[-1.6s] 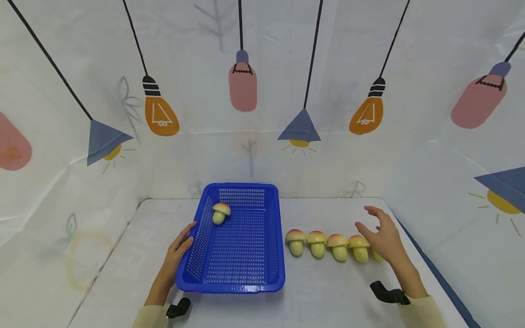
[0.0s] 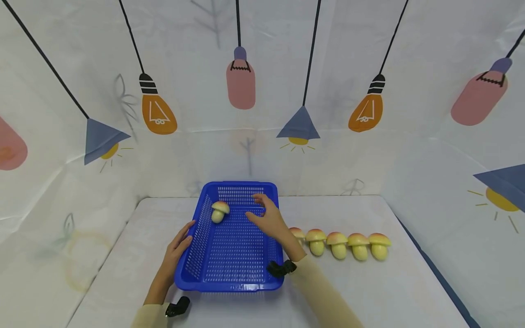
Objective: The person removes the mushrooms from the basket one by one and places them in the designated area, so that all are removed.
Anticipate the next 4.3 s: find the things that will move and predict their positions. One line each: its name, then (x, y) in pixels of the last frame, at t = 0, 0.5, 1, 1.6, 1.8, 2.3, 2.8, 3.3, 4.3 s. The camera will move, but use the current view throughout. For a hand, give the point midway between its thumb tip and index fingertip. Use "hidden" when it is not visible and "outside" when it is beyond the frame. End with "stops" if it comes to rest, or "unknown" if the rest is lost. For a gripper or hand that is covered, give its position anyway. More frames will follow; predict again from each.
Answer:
yellow toy mushroom with red-tinted cap: (219, 211) (219, 211) (219, 211) (219, 211) (218, 211) (219, 211) (216, 221) (217, 223) (220, 217)
right hand: (249, 206) (235, 209) (227, 206) (221, 213) (220, 214) (219, 214) (216, 221) (215, 221) (218, 215)

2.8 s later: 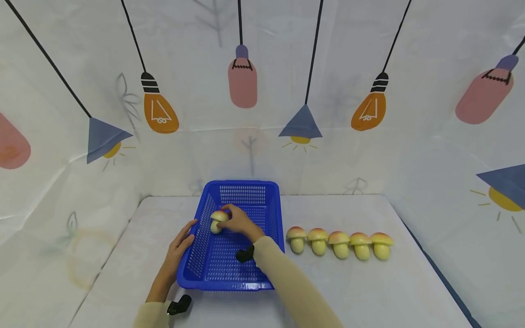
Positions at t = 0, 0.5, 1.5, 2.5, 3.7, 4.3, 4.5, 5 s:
yellow toy mushroom with red-tinted cap: (218, 220) (219, 222) (222, 216) (239, 210) (278, 208) (315, 216) (331, 217) (369, 221)
right hand: (218, 220) (218, 220) (220, 214) (238, 207) (280, 205) (318, 214) (334, 214) (374, 218)

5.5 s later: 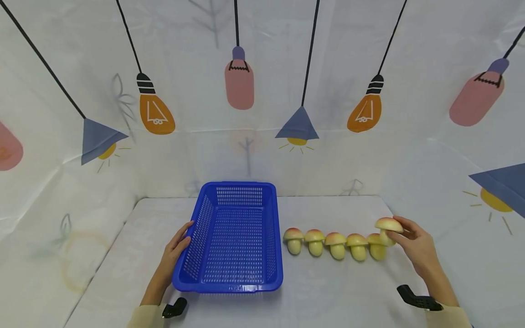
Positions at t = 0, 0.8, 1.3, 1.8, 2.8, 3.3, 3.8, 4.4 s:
yellow toy mushroom with red-tinted cap: (388, 229) (405, 244) (402, 249) (402, 249) (401, 250) (401, 249) (400, 250) hidden
left hand: (188, 232) (188, 232) (188, 231) (188, 231) (186, 230) (186, 231) (181, 229) (164, 233)
right hand: (394, 227) (411, 241) (412, 246) (408, 246) (408, 246) (407, 245) (407, 240) (376, 230)

